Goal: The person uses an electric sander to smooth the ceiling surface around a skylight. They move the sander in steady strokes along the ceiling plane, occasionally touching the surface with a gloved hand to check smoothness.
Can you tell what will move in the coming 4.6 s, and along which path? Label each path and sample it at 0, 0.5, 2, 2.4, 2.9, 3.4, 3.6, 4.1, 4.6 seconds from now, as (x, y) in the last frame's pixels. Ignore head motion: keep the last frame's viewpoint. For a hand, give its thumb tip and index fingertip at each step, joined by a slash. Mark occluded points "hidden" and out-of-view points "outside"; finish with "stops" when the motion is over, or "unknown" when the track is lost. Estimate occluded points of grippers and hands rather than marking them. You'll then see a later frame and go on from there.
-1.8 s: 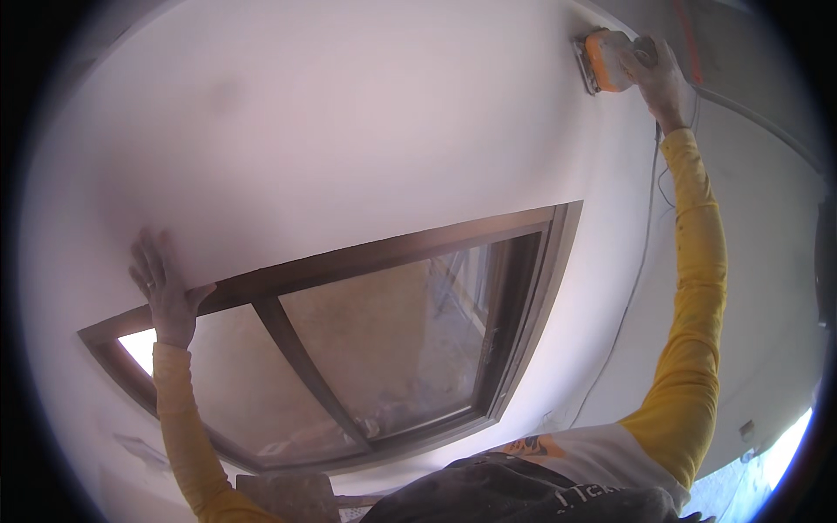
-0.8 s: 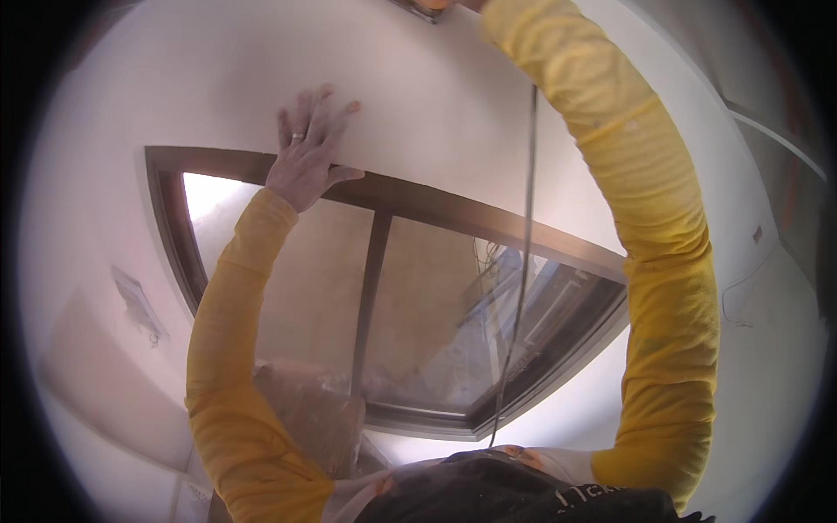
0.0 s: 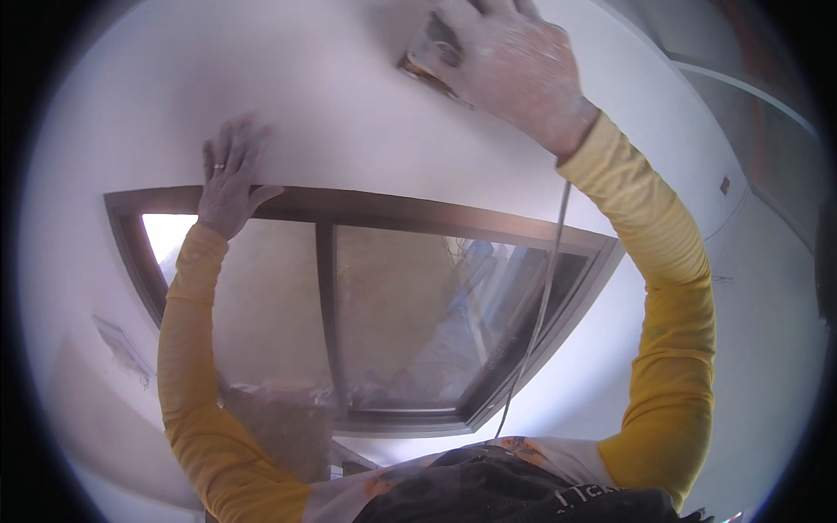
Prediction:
orange and gray corded electric sander: (441, 55) (637, 115) (475, 60) (280, 92) (199, 90) (426, 81) (519, 94) (640, 157) (681, 205)
left hand: (275, 184)/(262, 127) (270, 180)/(249, 121) (293, 184)/(249, 120) (291, 183)/(210, 127) (289, 181)/(201, 137) (286, 181)/(205, 133) (275, 182)/(199, 136) (254, 181)/(190, 137) (253, 180)/(189, 137)
right hand: (445, 55)/(453, 9) (651, 116)/(675, 91) (486, 59)/(498, 3) (287, 54)/(291, 33) (200, 121)/(197, 86) (429, 92)/(430, 50) (521, 101)/(536, 56) (646, 157)/(675, 137) (693, 198)/(711, 198)

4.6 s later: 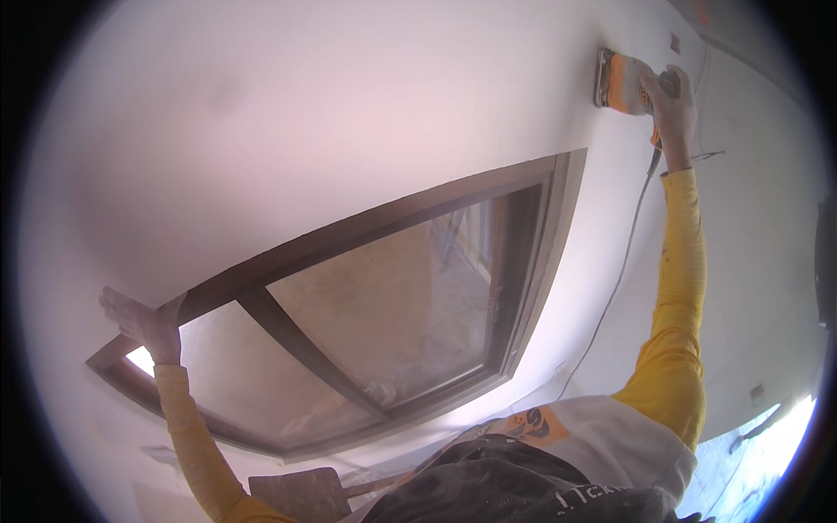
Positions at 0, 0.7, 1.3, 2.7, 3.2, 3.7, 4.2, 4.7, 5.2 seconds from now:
orange and gray corded electric sander: (630, 84) (450, 83) (136, 236) (390, 122) (609, 89) (626, 125) (519, 105) (233, 184) (196, 257)
left hand: (175, 283)/(105, 287) (188, 277)/(111, 282) (194, 273)/(114, 275) (174, 280)/(106, 278) (171, 287)/(105, 282) (173, 290)/(104, 285) (178, 287)/(106, 284) (181, 280)/(112, 271) (165, 273)/(116, 264)
right hand: (642, 71)/(663, 65) (460, 88)/(472, 29) (139, 223)/(123, 198) (400, 125)/(386, 73) (620, 86)/(643, 63) (640, 121)/(663, 105) (528, 104)/(559, 51) (235, 167)/(183, 132) (144, 312)/(127, 308)

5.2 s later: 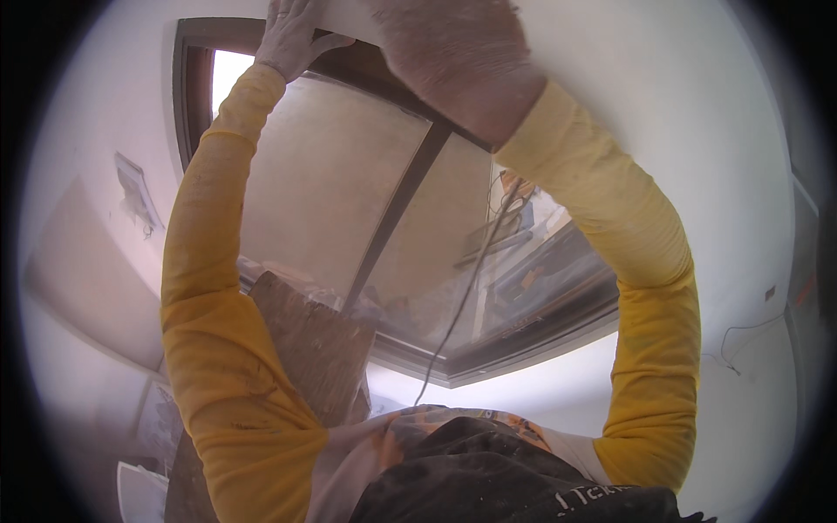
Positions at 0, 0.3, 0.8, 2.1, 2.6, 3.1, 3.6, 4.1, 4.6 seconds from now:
orange and gray corded electric sander: (534, 50) (463, 46) (624, 172) (704, 289) (675, 216) (559, 92) (392, 16) (527, 109) (660, 224)
left hand: (341, 32)/outside (344, 32)/outside (446, 86)/(462, 3) (420, 59)/outside (436, 83)/outside (523, 156)/(547, 69) (367, 21)/outside (488, 139)/(513, 69) (395, 63)/outside
right hand: (399, 8)/outside (416, 73)/(395, 47) (602, 205)/(608, 175) (701, 303)/(725, 301) (663, 237)/(694, 218) (507, 137)/(519, 92) (325, 39)/outside (502, 160)/(491, 101) (642, 252)/(698, 243)

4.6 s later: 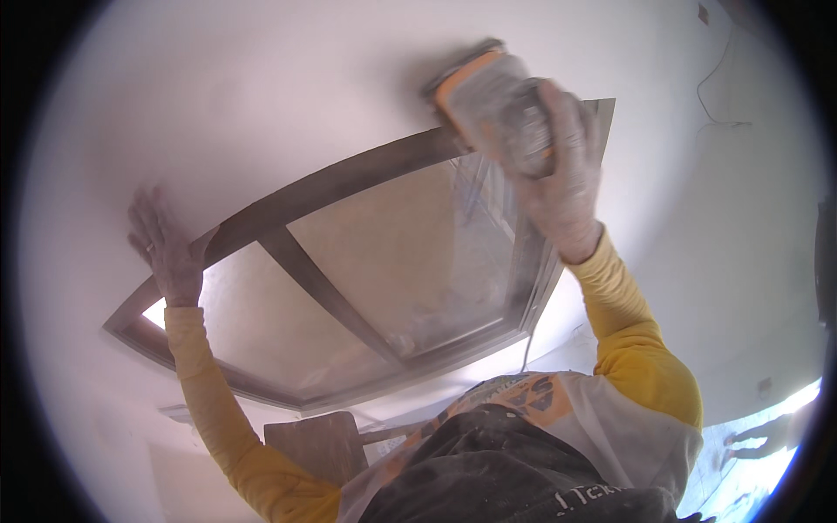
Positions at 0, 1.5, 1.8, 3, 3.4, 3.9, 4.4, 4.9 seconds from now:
orange and gray corded electric sander: (487, 105) (662, 88) (623, 86) (172, 213) (201, 176) (510, 65) (671, 69) (662, 67)
left hand: (215, 219)/(157, 183) (204, 219)/(143, 191) (208, 221)/(142, 193) (170, 288)/(131, 252) (237, 234)/(159, 180) (233, 212)/(165, 172) stops
right hand: (506, 142)/(539, 79) (668, 103)/(700, 93) (630, 111)/(677, 77) (179, 267)/(125, 268) (239, 223)/(167, 206) (513, 92)/(555, 27) (676, 82)/(709, 63) (671, 80)/(700, 58)

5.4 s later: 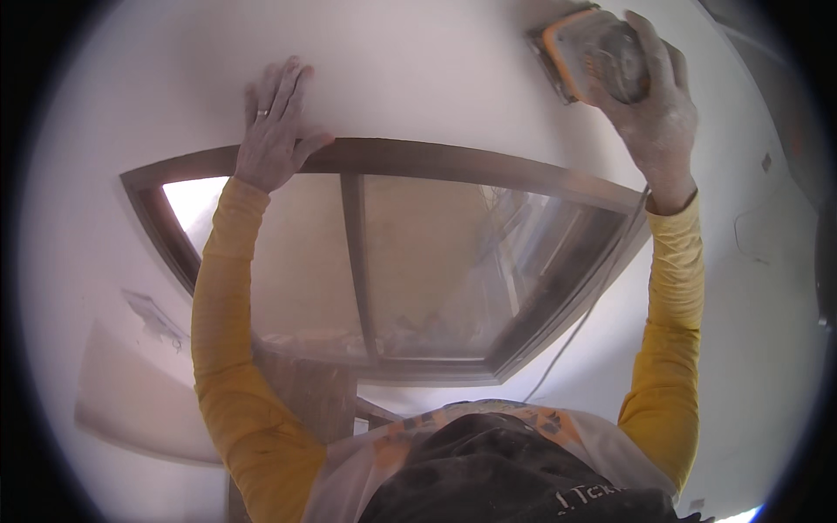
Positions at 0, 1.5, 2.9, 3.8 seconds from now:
orange and gray corded electric sander: (590, 58) (650, 98) (411, 12) (301, 6)
left hand: (330, 129)/(302, 66) (308, 136)/(273, 78) (312, 138)/(280, 81) (311, 140)/(259, 87)
right hand: (596, 76)/(622, 21) (656, 108)/(690, 86) (415, 2)/outside (320, 25)/outside

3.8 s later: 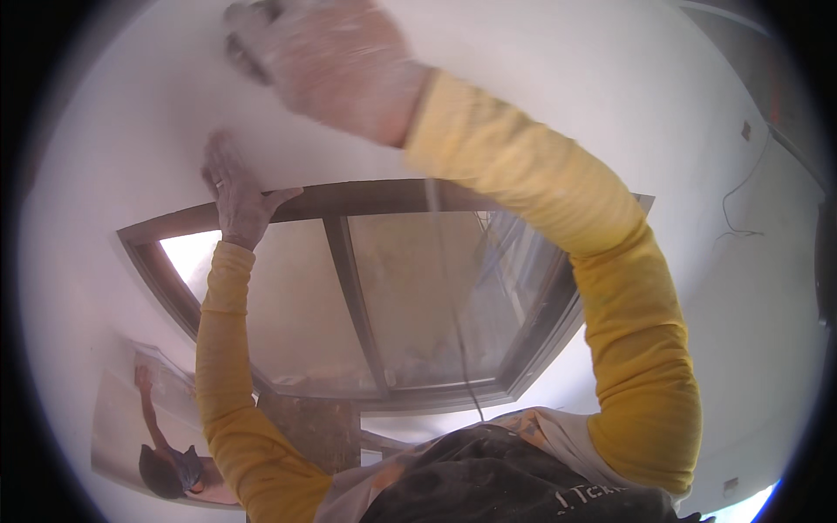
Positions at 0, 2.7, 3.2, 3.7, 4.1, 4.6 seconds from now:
orange and gray corded electric sander: (256, 42) hidden (677, 94) (589, 20) outside outside
left hand: (296, 182)/(230, 128) (280, 174)/(220, 128) (291, 194)/(231, 141) (289, 196)/(211, 145) (293, 196)/(212, 144) (282, 197)/(209, 143)

